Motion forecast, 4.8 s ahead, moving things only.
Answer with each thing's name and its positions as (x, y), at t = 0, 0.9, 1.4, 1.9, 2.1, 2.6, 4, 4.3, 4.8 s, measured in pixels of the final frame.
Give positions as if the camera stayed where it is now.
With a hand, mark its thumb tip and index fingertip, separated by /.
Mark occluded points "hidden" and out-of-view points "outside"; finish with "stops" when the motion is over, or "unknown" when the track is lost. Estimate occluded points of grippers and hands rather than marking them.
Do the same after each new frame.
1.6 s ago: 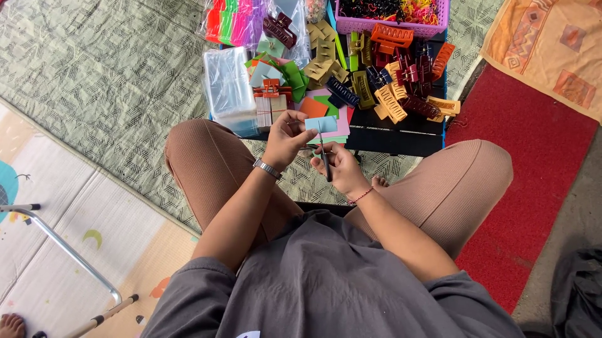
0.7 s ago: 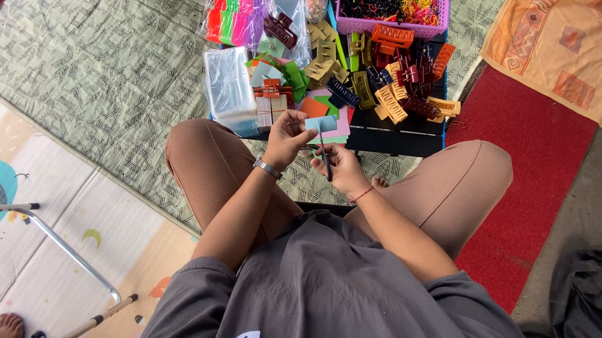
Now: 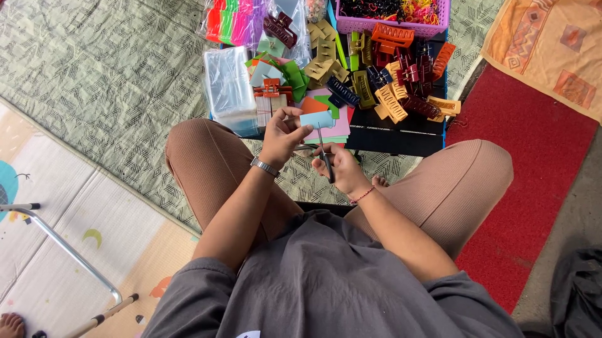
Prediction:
light blue paper card: (316, 120) (317, 122) (317, 122) (305, 111) (302, 110) (311, 121) (326, 133) stops
black-handled scissors: (325, 155) (324, 154) (324, 154) (320, 157) (328, 143) (326, 121) stops
left hand: (312, 127)/(301, 112) (313, 129)/(304, 114) (314, 129)/(304, 114) (302, 120)/(296, 113) (297, 117)/(296, 115) (306, 125)/(300, 119) (317, 127)/(312, 134) (317, 129)/(313, 135) (323, 132)/(320, 132)
right hand: (309, 160)/(312, 153) (310, 160)/(313, 152) (308, 161)/(314, 153) (307, 171)/(316, 152) (311, 159)/(337, 143) (332, 134)/(338, 125) (334, 132)/(339, 137) (328, 138)/(329, 137) (331, 138)/(332, 138)

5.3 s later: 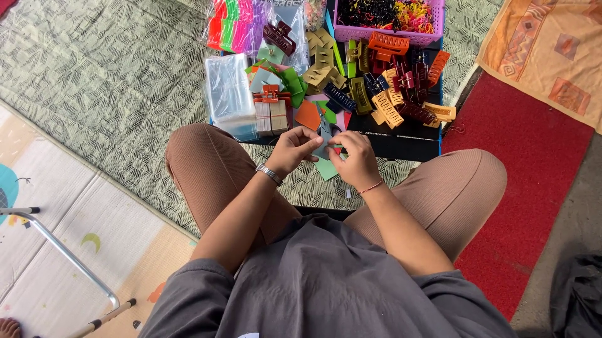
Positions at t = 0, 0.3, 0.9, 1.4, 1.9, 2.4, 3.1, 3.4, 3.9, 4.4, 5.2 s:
light blue paper card: (324, 144) (322, 146) (319, 149) (314, 140) (279, 78) (262, 73) (264, 80) stops
orange paper card: (307, 115) (307, 115) (307, 115) (307, 115) (307, 115) (307, 115) (307, 115) (307, 115) (302, 110) (306, 111) (318, 122)
left hand: (322, 139)/(318, 139) (323, 140)/(320, 138) (321, 139)/(322, 140) (307, 126)/(321, 136) (299, 130)/(278, 103) (299, 134)/(279, 103) (299, 135)/(280, 104) (300, 136)/(281, 106) (296, 132)/(291, 118) (296, 134)/(293, 122) (306, 132)/(301, 113)
right hand: (327, 148)/(329, 145) (327, 148)/(330, 146) (324, 146)/(326, 149) (322, 131)/(319, 127) (290, 69)/(287, 65) (272, 62)/(267, 61) (276, 73)/(271, 73) (282, 70)/(281, 60) (304, 123)/(308, 117) (308, 122)/(312, 120) (326, 124)/(329, 118)

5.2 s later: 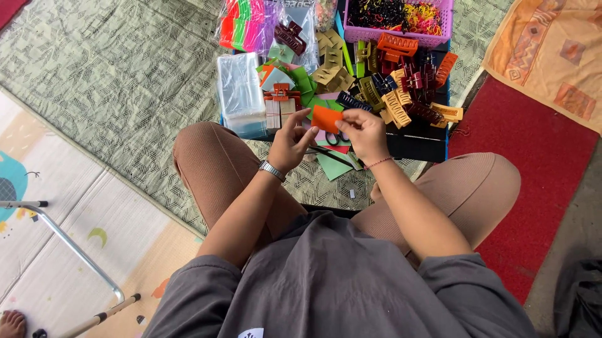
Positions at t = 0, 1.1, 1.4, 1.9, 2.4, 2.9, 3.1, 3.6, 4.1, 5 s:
orange paper card: (327, 119) (337, 131) (335, 135) (336, 137) (336, 144) (332, 140) (334, 141) (337, 137) (335, 137) (360, 118)
left hand: (315, 130)/(310, 111) (324, 135)/(320, 134) (323, 136)/(318, 135) (323, 137)/(328, 129) (327, 144)/(331, 136) (329, 144)/(328, 128) (329, 142)/(325, 123) (331, 145)/(318, 114) (330, 144)/(319, 127) (306, 120)/(294, 99)
right hand: (334, 122)/(338, 116) (347, 133)/(351, 133) (347, 136)/(356, 131) (345, 138)/(352, 128) (345, 139)/(345, 139) (334, 146)/(337, 146) (331, 147)/(334, 150) (334, 143)/(338, 150) (339, 142)/(343, 147) (367, 123)/(368, 129)

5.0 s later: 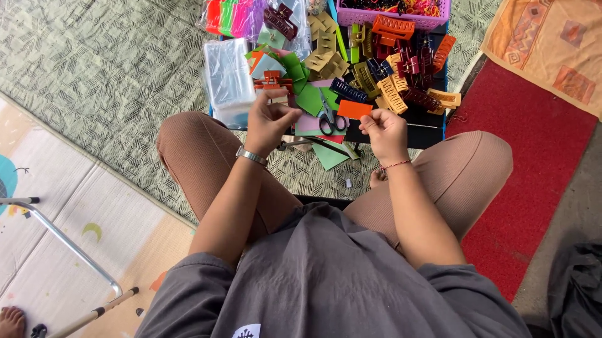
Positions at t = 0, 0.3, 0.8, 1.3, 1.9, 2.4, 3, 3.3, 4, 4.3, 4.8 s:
orange paper card: (355, 110) (329, 124) (316, 106) (301, 96) (327, 124) (305, 103) (304, 104) (310, 110) (314, 114) stops
black-handled scissors: (327, 112) (327, 112) (329, 122) (348, 126) (360, 127) (346, 128) (320, 156) (320, 148) stops
left hand: (299, 112)/(287, 91) (318, 136)/(316, 135) (311, 120)/(305, 127) (296, 110)/(293, 117) (318, 136)/(313, 138) (304, 114)/(298, 122) (303, 113)/(296, 124) (307, 118)/(300, 125) (311, 123)/(303, 128) stops
right hand: (362, 115)/(363, 121) (335, 128)/(338, 132) (331, 133)/(337, 119) (334, 136)/(335, 115) (339, 127)/(339, 128) (338, 140)/(345, 111) (307, 154)/(307, 148) stops

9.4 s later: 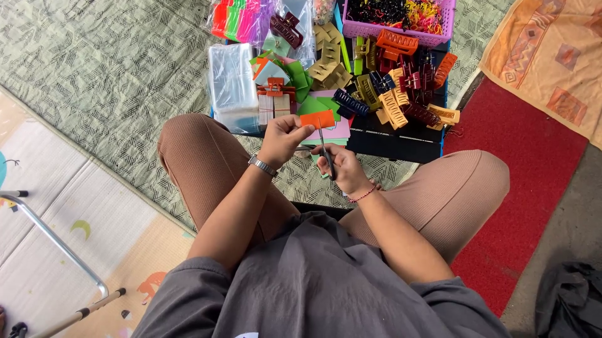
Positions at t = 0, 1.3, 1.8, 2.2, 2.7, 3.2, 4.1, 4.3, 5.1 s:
orange paper card: (317, 120) (298, 102) (304, 122) (311, 133) (323, 149) (327, 145) (322, 142) (324, 142) (325, 147)
black-handled scissors: (325, 151) (322, 153) (327, 133) (326, 132) (329, 123) stops
left hand: (314, 129)/(306, 133) (296, 112)/(292, 122) (307, 131)/(296, 130) (306, 141)/(305, 124) (317, 151)/(317, 133) (324, 145)/(321, 144) (314, 134)/(314, 140) (315, 135)/(315, 139) (324, 137)/(321, 142)
right hand: (316, 158)/(313, 152) (315, 161)/(321, 144) (331, 139)/(341, 133) (339, 134)/(334, 131) (335, 153)/(330, 151) (330, 150)/(331, 148) (328, 144)/(339, 133) (326, 146)/(326, 141) (328, 145)/(330, 144)

